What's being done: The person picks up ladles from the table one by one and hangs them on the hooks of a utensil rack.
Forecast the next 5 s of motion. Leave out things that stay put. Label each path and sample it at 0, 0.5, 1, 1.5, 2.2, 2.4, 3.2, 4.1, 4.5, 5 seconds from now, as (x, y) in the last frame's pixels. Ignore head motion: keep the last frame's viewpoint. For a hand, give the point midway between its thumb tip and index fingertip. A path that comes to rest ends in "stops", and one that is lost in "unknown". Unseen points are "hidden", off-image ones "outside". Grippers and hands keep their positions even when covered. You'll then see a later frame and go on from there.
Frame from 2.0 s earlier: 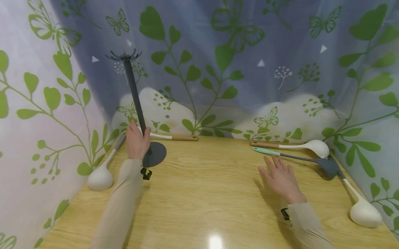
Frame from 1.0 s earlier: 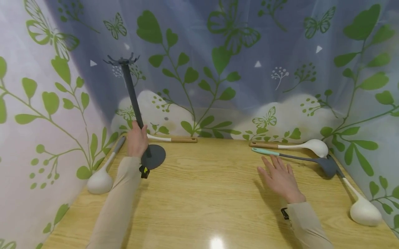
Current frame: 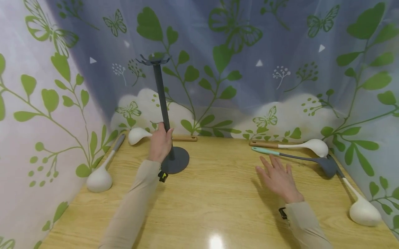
black utensil rack: (164, 111) (184, 113) (204, 116) (219, 118) (227, 121) stops
dark ladle with mint handle: (294, 157) (294, 157) (294, 157) (294, 157) (294, 157) (294, 157) (294, 157) (294, 155) (289, 151) (284, 144)
left hand: (172, 128) (189, 130) (205, 133) (218, 137) (225, 142) (226, 142) (226, 143) (227, 144) (226, 138) (221, 118)
right hand: (256, 160) (257, 160) (257, 160) (259, 161) (264, 157) (268, 154) (286, 156) (289, 154) (283, 150) (279, 142)

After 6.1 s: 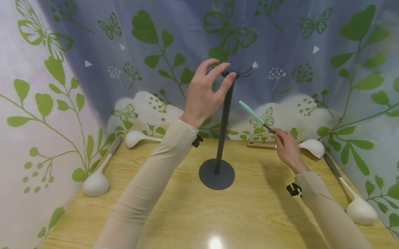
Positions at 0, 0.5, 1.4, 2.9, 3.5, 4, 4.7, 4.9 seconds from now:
dark ladle with mint handle: (273, 131) (270, 123) (269, 112) (264, 110) (259, 111) (254, 114) (241, 114) (240, 114)
left hand: (230, 74) (238, 75) stops
right hand: (268, 132) (268, 125) (264, 115) (258, 114) (255, 116) (249, 119) (236, 122) (235, 122)

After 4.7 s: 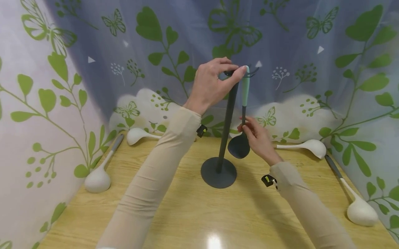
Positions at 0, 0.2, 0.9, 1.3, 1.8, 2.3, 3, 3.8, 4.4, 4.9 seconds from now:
right hand: (239, 121) (238, 121) (233, 127) (233, 127) (241, 127) (247, 134) (261, 143) (272, 146) (278, 147) (279, 146)

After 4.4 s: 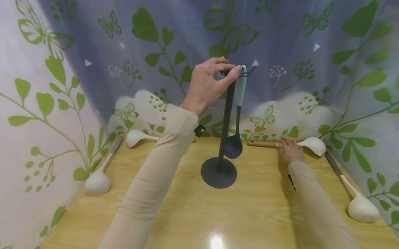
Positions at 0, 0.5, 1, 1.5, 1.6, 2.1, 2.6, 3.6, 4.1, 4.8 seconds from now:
white ladle with wooden handle: (287, 145) (287, 145) (286, 145) (289, 150) (289, 151) (288, 153) (286, 149) (284, 142) (280, 133) (274, 124)
right hand: (277, 145) (278, 145) (278, 146) (280, 150) (280, 150) (281, 151) (280, 148) (277, 139) (276, 131) (268, 122)

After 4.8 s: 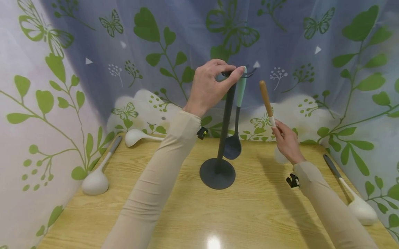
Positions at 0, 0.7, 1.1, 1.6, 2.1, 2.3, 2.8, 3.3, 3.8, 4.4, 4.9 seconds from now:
white ladle with wooden handle: (274, 125) (270, 122) (269, 121) (266, 120) (264, 117) (262, 116) (260, 116) (255, 117) (253, 117) (246, 118) (244, 118)
right hand: (268, 123) (265, 123) (262, 122) (260, 120) (257, 117) (256, 118) (253, 117) (251, 119) (247, 121) (240, 125) (238, 125)

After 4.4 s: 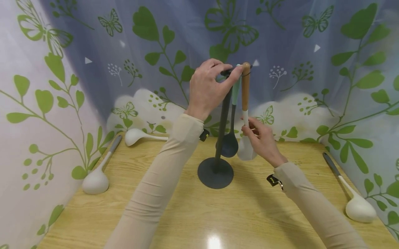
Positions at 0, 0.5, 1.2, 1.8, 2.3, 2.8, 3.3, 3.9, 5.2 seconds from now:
right hand: (240, 124) (237, 124) (246, 126) (255, 131) (266, 136) (281, 143) (298, 154) (321, 167) unknown

